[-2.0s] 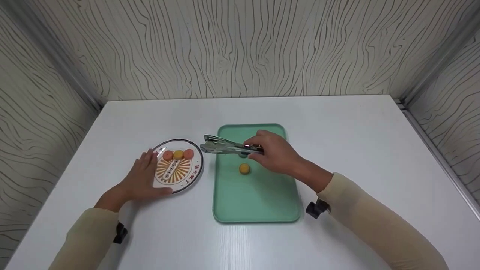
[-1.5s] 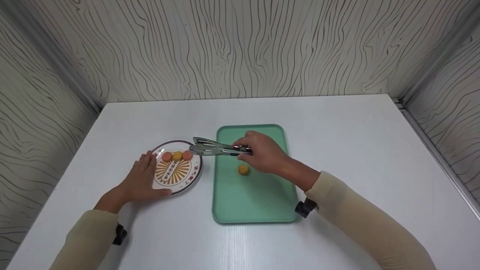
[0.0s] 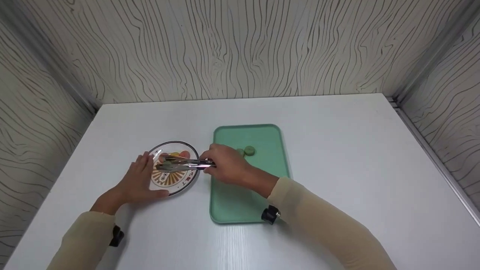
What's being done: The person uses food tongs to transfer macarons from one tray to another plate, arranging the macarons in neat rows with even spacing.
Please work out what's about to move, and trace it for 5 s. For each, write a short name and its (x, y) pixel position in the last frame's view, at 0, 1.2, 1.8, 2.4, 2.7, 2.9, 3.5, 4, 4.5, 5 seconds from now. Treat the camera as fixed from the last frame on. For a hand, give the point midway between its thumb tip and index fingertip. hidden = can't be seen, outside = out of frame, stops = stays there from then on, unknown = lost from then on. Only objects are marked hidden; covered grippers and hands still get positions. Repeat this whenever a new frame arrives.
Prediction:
metal food tongs: (187, 164) (181, 168) (180, 166) (179, 166) (180, 166) (179, 166) (184, 166) (192, 166) (199, 165) (204, 166)
right hand: (208, 173) (200, 176) (200, 174) (198, 174) (198, 173) (199, 175) (205, 177) (213, 177) (220, 176) (223, 175)

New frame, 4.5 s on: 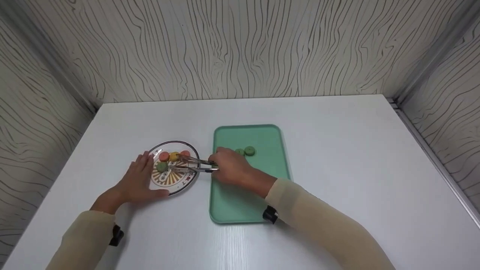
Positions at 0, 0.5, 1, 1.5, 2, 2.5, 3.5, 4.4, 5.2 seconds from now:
metal food tongs: (199, 165) (204, 166) (207, 164) (215, 160) (226, 159) (239, 158) (264, 152) (273, 150) (271, 151)
right hand: (220, 176) (223, 175) (226, 172) (232, 170) (242, 171) (256, 169) (281, 165) (290, 164) (288, 165)

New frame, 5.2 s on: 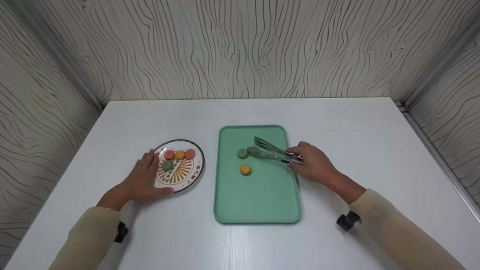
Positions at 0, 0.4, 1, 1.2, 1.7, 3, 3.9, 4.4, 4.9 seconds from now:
metal food tongs: (276, 152) (274, 152) (274, 152) (274, 152) (274, 151) (271, 146) (251, 145) (236, 146) (219, 152)
green macaron: (254, 151) (254, 151) (256, 149) (256, 149) (256, 148) (251, 140) (231, 141) (216, 142) (198, 149)
right hand: (293, 166) (290, 166) (291, 166) (291, 166) (291, 165) (288, 159) (268, 157) (254, 159) (239, 164)

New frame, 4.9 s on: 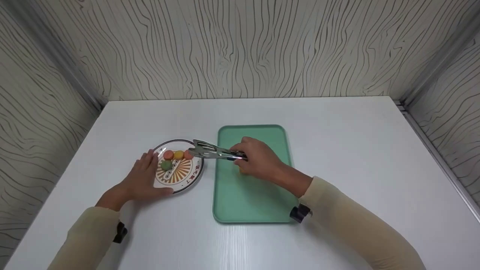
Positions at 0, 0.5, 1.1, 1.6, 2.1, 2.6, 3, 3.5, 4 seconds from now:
metal food tongs: (218, 152) (204, 158) (197, 161) (194, 164) (192, 165) (192, 164) (192, 164) (194, 164) (202, 167)
green macaron: (197, 149) (183, 156) (178, 161) stops
right hand: (238, 164) (225, 168) (218, 172) (215, 175) (214, 175) (214, 175) (214, 174) (215, 175) (223, 177)

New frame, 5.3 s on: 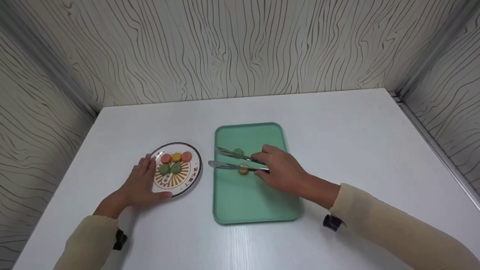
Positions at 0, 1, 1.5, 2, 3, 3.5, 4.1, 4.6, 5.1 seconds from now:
metal food tongs: (239, 161) (262, 167) (263, 169) (263, 169) (262, 170) (259, 169) (249, 161) (233, 159) (218, 160)
yellow macaron: (243, 170) (243, 170) (243, 170) (242, 168) (241, 168) (238, 166) (228, 159) (212, 158) (198, 160)
right hand: (258, 173) (281, 179) (281, 181) (282, 181) (281, 181) (278, 180) (267, 174) (251, 171) (238, 172)

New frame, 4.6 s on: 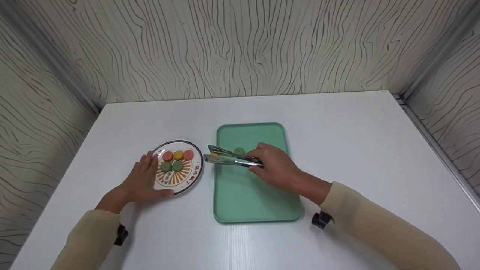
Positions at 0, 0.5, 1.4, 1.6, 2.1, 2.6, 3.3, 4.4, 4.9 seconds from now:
metal food tongs: (235, 158) (220, 159) (210, 162) (209, 162) (207, 163) (206, 163) (206, 162) (214, 164) (220, 163)
yellow macaron: (214, 157) (200, 158) (192, 163) stops
right hand: (253, 171) (239, 171) (230, 173) (230, 173) (228, 172) (225, 173) (227, 172) (236, 174) (239, 172)

